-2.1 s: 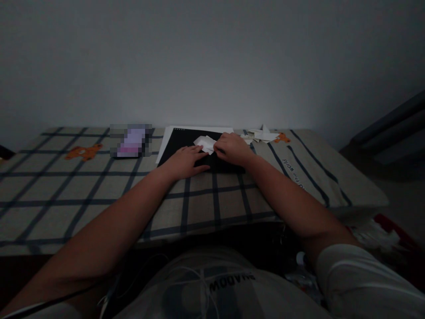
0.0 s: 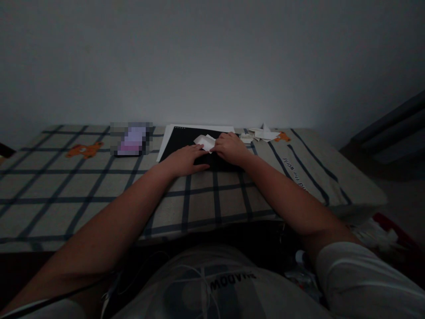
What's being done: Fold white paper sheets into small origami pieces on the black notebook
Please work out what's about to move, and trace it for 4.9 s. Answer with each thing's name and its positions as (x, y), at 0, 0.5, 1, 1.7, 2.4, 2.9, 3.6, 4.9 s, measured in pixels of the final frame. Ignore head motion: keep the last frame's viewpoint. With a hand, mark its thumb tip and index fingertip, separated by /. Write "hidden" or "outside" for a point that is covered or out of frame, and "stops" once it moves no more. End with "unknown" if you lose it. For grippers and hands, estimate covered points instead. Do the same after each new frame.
right hand: (217, 151)/(212, 152) (216, 153)/(212, 154) (217, 153)/(213, 155) (217, 153)/(212, 156) (216, 154)/(213, 157) (212, 160)/(212, 157) (207, 158)/(210, 155) (217, 145)/(211, 141)

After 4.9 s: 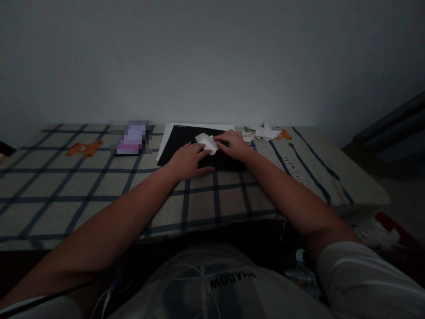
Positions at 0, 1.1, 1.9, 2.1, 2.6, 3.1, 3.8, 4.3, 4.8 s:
folded white origami paper: (208, 144) (212, 151) (213, 151) (213, 151) (213, 151) (207, 153) (203, 145) stops
left hand: (213, 169)/(211, 152) (206, 163)/(211, 156) (209, 162)/(212, 158) (209, 162)/(212, 158) (210, 158)/(209, 159) (199, 155)/(205, 152) (207, 161)/(207, 151) (208, 169)/(209, 150) (206, 171)/(210, 153)
right hand: (217, 143)/(211, 139) (214, 156)/(206, 142) (213, 155)/(207, 143) (215, 153)/(209, 145) (214, 153)/(210, 148) (219, 150)/(216, 151) (216, 150)/(210, 147) (217, 152)/(214, 149) (217, 153)/(215, 153)

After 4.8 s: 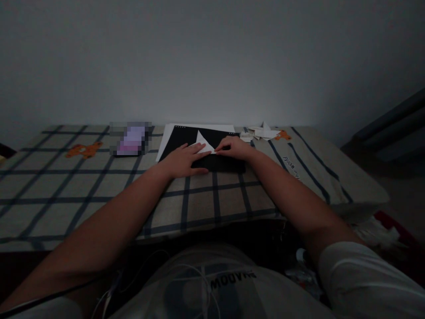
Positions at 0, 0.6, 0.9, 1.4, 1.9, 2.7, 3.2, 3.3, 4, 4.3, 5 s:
left hand: (206, 172)/(209, 153) (208, 173)/(211, 154) (210, 175)/(214, 154) (209, 174)/(213, 156) (203, 161)/(206, 158) (199, 162)/(207, 159) (198, 155)/(198, 154) (198, 155)/(198, 154) (195, 154)/(197, 155) (194, 155)/(198, 156) (197, 154)/(199, 151)
right hand: (217, 154)/(215, 154) (215, 151)/(211, 153) (214, 153)/(210, 155) (216, 156)/(210, 157) (213, 155)/(207, 156) (210, 156)/(202, 152) (211, 154)/(209, 150) stops

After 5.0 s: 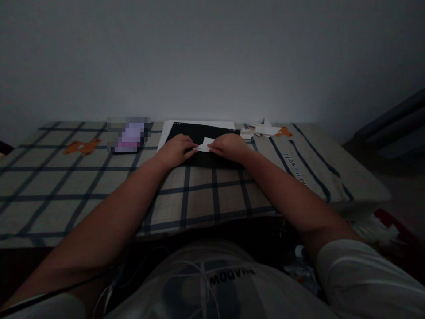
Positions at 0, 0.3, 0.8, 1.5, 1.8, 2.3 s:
left hand: (196, 151)/(198, 148) (196, 150)/(199, 148) (193, 152)/(199, 150) (196, 156)/(207, 149) stops

